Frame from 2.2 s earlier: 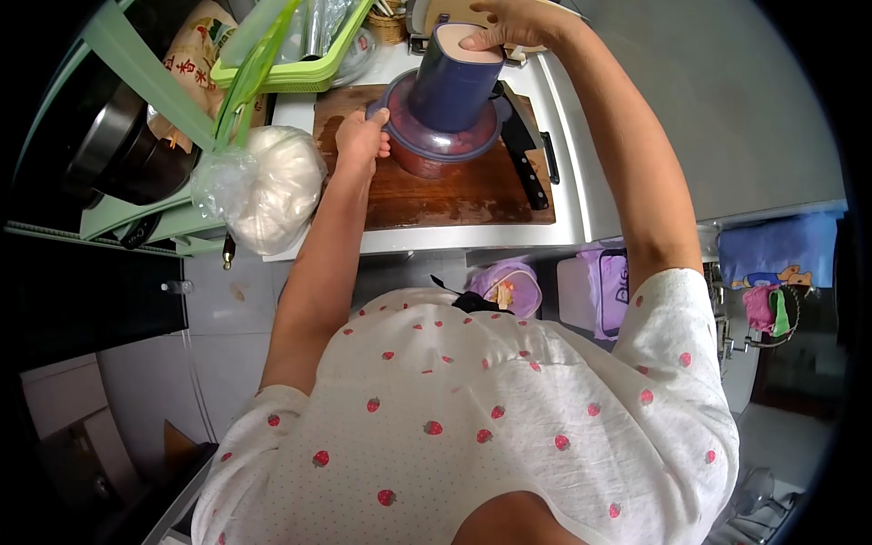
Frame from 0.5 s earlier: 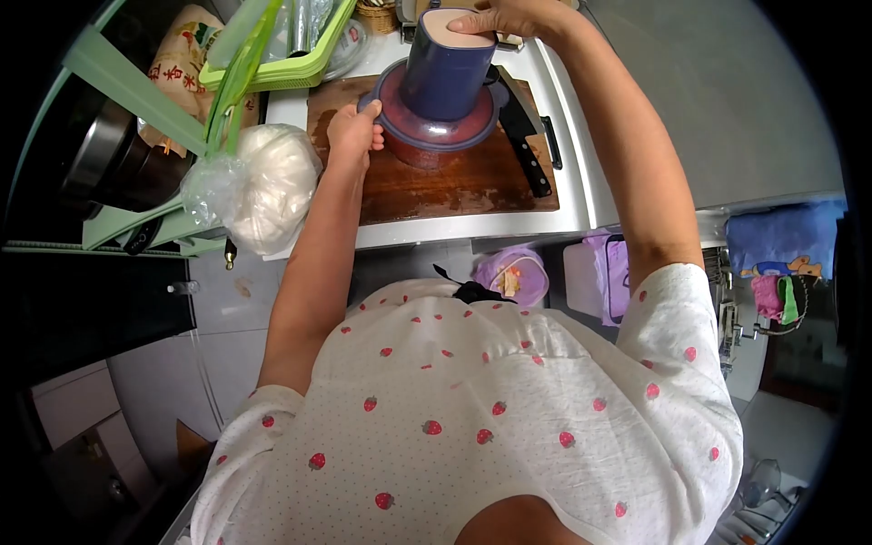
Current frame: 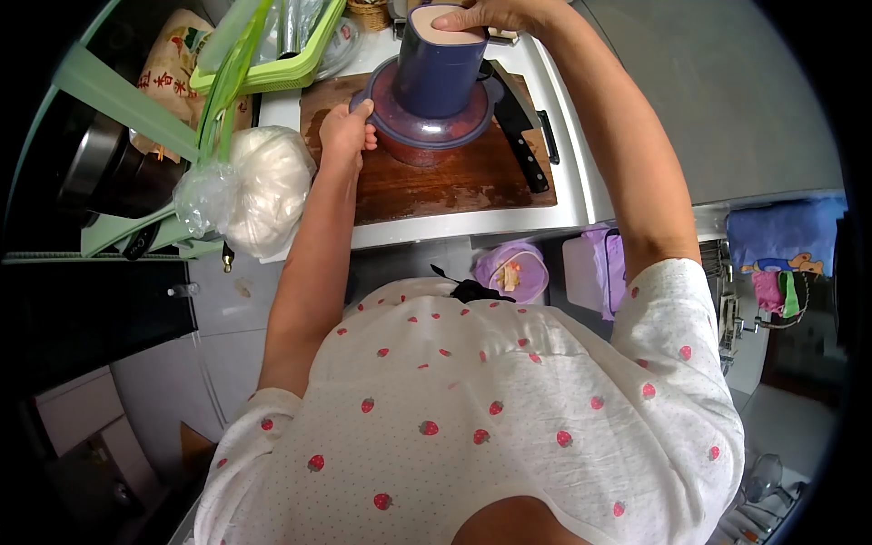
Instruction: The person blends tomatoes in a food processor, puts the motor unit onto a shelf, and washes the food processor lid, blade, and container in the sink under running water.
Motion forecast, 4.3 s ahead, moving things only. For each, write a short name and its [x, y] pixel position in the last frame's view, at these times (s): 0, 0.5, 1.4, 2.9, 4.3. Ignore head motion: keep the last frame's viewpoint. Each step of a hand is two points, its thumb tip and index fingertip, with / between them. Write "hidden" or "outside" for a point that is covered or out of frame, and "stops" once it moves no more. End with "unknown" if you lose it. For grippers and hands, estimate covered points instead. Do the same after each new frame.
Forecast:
right hand: [437, 29]/outside [437, 11]/outside [443, 26]/outside [441, 24]/outside [436, 19]/[455, 3]

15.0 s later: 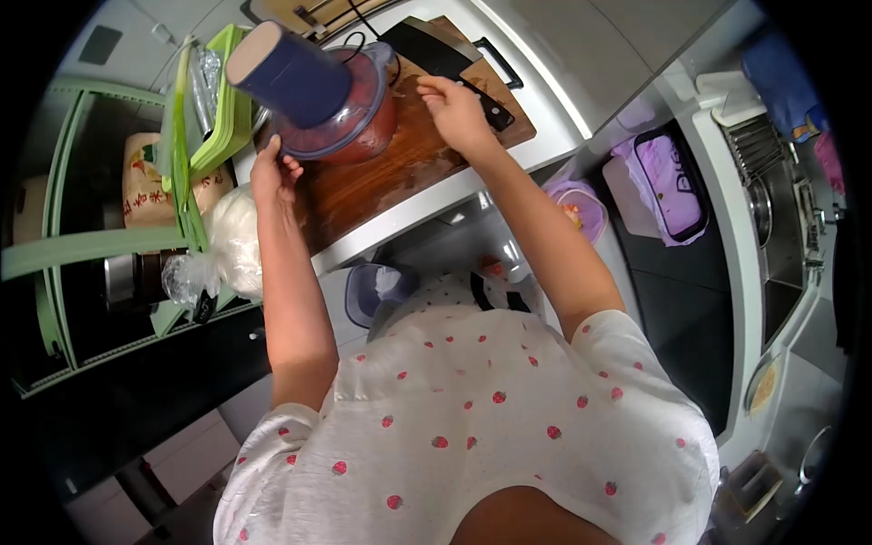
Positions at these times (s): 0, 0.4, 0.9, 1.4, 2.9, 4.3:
left hand: [275, 135]/[281, 145] [269, 140]/[278, 133] stops
right hand: [430, 97]/[422, 82] [410, 118]/[391, 89] [442, 109]/[430, 81] [420, 109]/[412, 89] [249, 57]/[267, 5] [240, 67]/[264, 14]

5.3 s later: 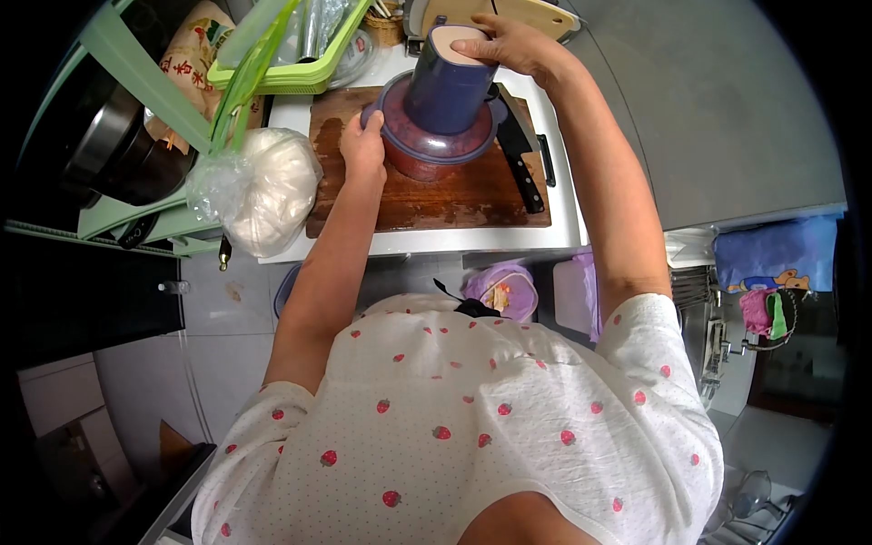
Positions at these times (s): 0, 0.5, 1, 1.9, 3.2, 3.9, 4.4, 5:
left hand: [378, 111]/[381, 107] [378, 113]/[381, 109] [378, 112]/[381, 110] [378, 112]/[381, 108] [380, 113]/[383, 107] [379, 117]/[380, 112] [375, 127]/[367, 120] [374, 127]/[366, 122]
right hand: [453, 50]/[477, 19] [458, 39]/[487, 11] [455, 50]/[478, 20] [455, 47]/[474, 27] [458, 78]/[479, 12] outside outside outside

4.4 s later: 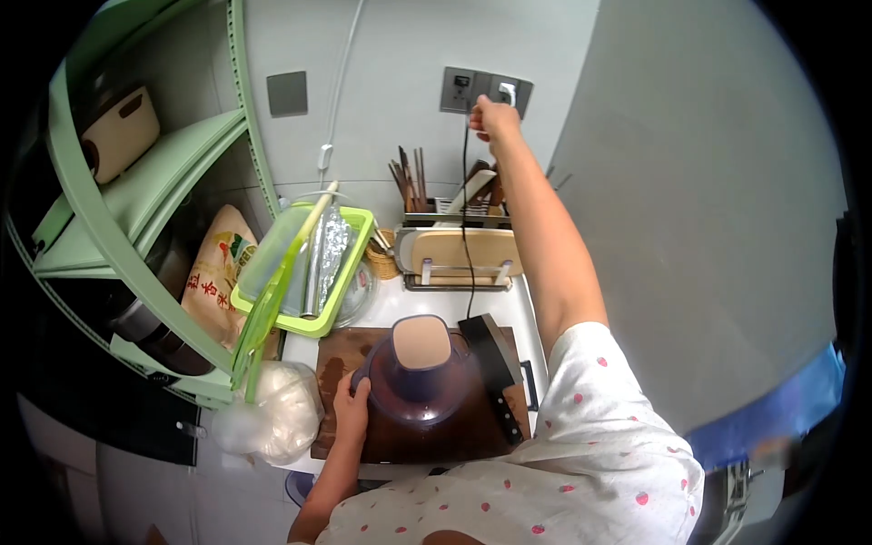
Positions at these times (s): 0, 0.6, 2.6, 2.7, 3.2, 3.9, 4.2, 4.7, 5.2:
purple food processor motor unit: [421, 358] [421, 358] [421, 358] [421, 358] [421, 358] [422, 362] [420, 346] [386, 326] hidden
right hand: [477, 98]/[472, 110] [461, 75]/[449, 86] unknown

